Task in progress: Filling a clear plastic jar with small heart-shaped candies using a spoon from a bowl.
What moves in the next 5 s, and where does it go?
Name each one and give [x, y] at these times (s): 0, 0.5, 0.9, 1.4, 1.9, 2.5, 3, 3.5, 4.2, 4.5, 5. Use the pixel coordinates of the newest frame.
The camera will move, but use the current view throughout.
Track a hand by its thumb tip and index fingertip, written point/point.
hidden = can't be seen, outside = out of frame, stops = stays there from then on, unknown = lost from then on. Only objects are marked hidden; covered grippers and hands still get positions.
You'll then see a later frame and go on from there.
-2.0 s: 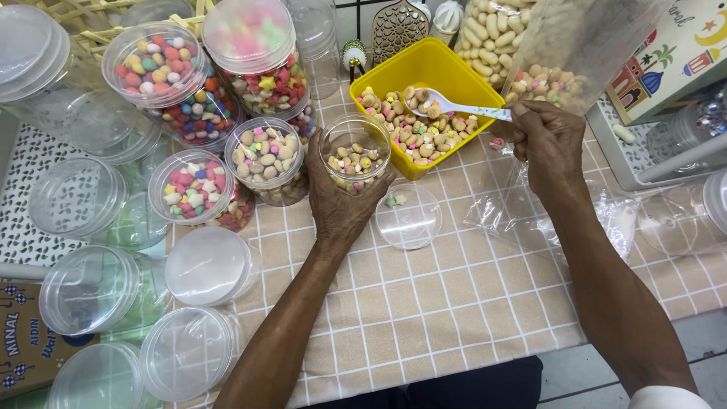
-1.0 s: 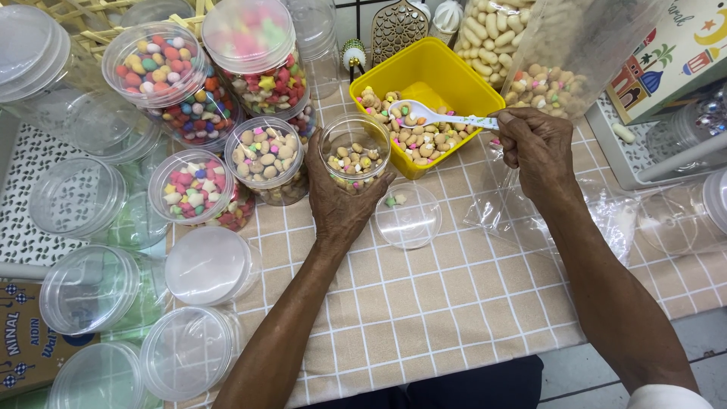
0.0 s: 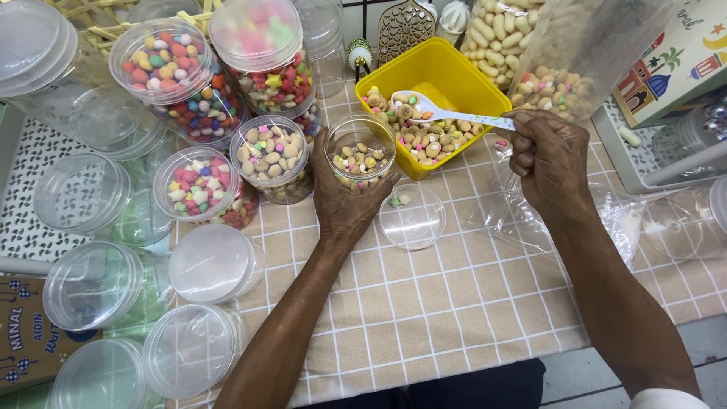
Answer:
white plastic spoon with patterned handle: [452, 115] [424, 122] [449, 121] [458, 96] [446, 102] [444, 108] [445, 109] [456, 102] [456, 112] stops
right hand: [519, 118]/[516, 113] [484, 156]/[480, 160] [504, 124]/[497, 122] [493, 103]/[486, 102] [490, 104]/[478, 103] [495, 103]/[481, 105] [499, 105]/[485, 103] [505, 104]/[491, 98] [511, 106]/[495, 105] [509, 109]/[495, 105] [504, 110]/[491, 110]

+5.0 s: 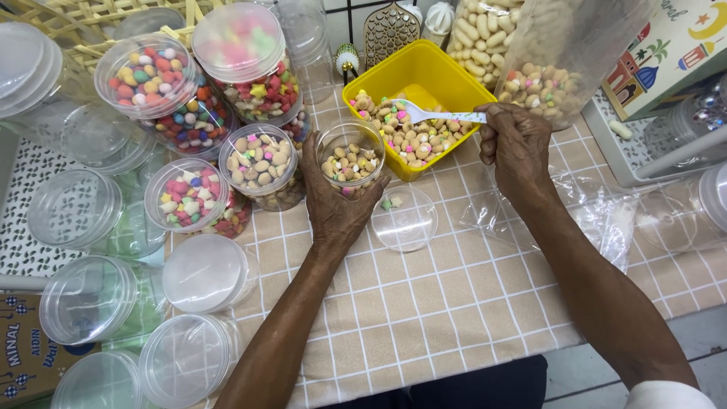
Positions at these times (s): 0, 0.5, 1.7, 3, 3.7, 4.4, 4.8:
white plastic spoon with patterned handle: [437, 115] [440, 109] [464, 108] [442, 118] [439, 117] [443, 117] [438, 113]
right hand: [490, 108]/[477, 108] [497, 106]/[486, 103] [488, 122]/[485, 119] [486, 113]/[485, 105] [494, 111]/[481, 112] [502, 113]/[493, 109] [517, 114]/[497, 111]

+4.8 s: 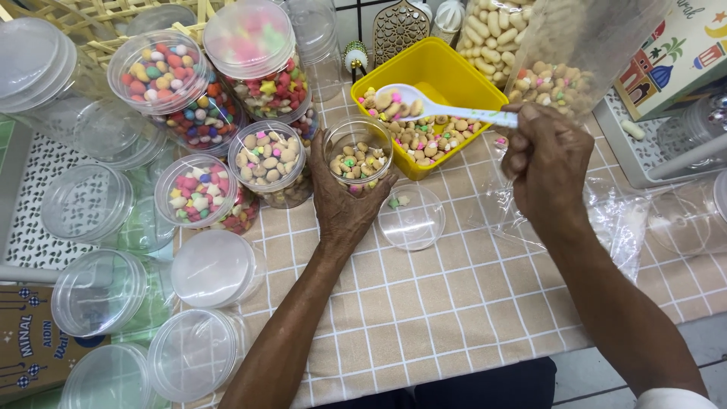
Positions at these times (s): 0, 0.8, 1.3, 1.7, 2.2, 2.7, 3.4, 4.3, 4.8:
white plastic spoon with patterned handle: [445, 110] [425, 102] [464, 81] [446, 102] [449, 107] [483, 102] [480, 116] [465, 108] [457, 105]
right hand: [526, 112]/[506, 109] [444, 131]/[438, 123] [502, 103]/[494, 94] [487, 100]/[476, 97] [504, 95]/[485, 102] [507, 116]/[505, 117] [511, 119]/[506, 122] [525, 103]/[513, 103] [530, 99]/[524, 123]

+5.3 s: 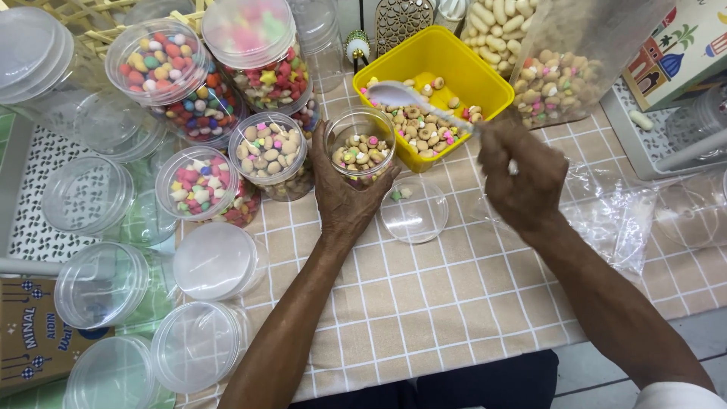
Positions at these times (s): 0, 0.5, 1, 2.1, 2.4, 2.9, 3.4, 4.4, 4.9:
white plastic spoon with patterned handle: [426, 108] [456, 98] [452, 112] [413, 134] [406, 130] [469, 92] [447, 114] [459, 99] [439, 99]
right hand: [487, 133]/[478, 140] [500, 97]/[490, 97] [506, 95]/[493, 101] [469, 166]/[461, 163] [463, 160]/[456, 156] [509, 98]/[501, 98] [492, 108]/[482, 114] [532, 95]/[521, 97] [497, 128]/[491, 126]

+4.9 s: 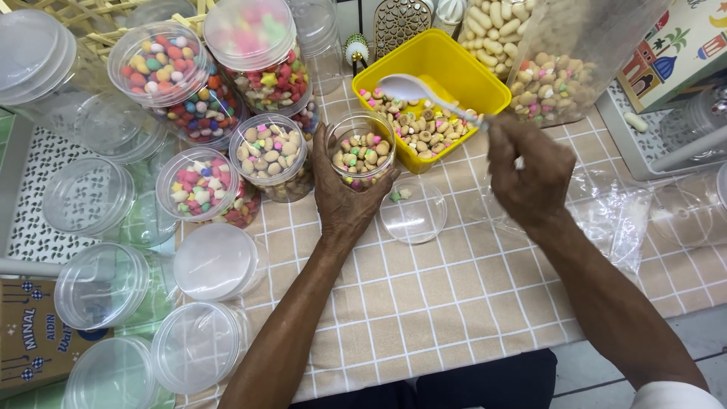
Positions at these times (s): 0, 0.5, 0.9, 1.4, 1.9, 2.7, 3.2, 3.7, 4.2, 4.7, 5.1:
white plastic spoon with patterned handle: [436, 100] [465, 109] [465, 111] [447, 104] [468, 111] [460, 115] [461, 111] stops
right hand: [493, 128]/[488, 127] [508, 106]/[504, 107] [511, 105]/[508, 108] [493, 109]/[481, 103] [525, 99]/[520, 108] [516, 99]/[500, 110] [520, 93]/[502, 106] [523, 94]/[503, 102] stops

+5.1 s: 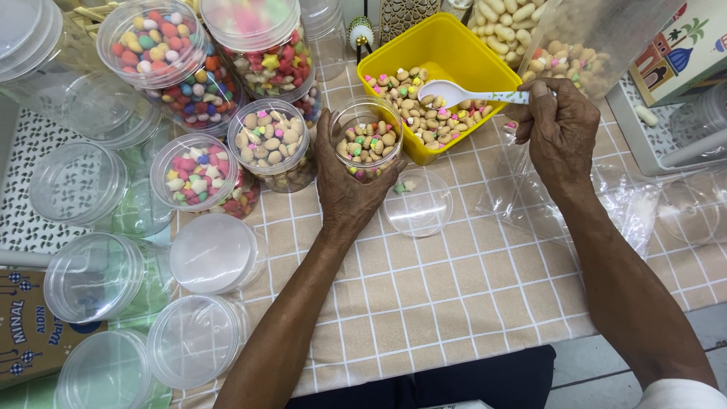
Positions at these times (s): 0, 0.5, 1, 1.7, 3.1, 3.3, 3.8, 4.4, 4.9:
white plastic spoon with patterned handle: [473, 97] [470, 96] [474, 101] [470, 102] [476, 95] [486, 90] [462, 101] [469, 91] [463, 71]
right hand: [540, 82]/[521, 90] [536, 85]/[517, 90] [534, 86]/[521, 95] [536, 86]/[516, 95] [548, 85]/[530, 87] [537, 84]/[521, 89] [517, 87]/[500, 93] [539, 84]/[524, 83] [496, 76]/[486, 71]

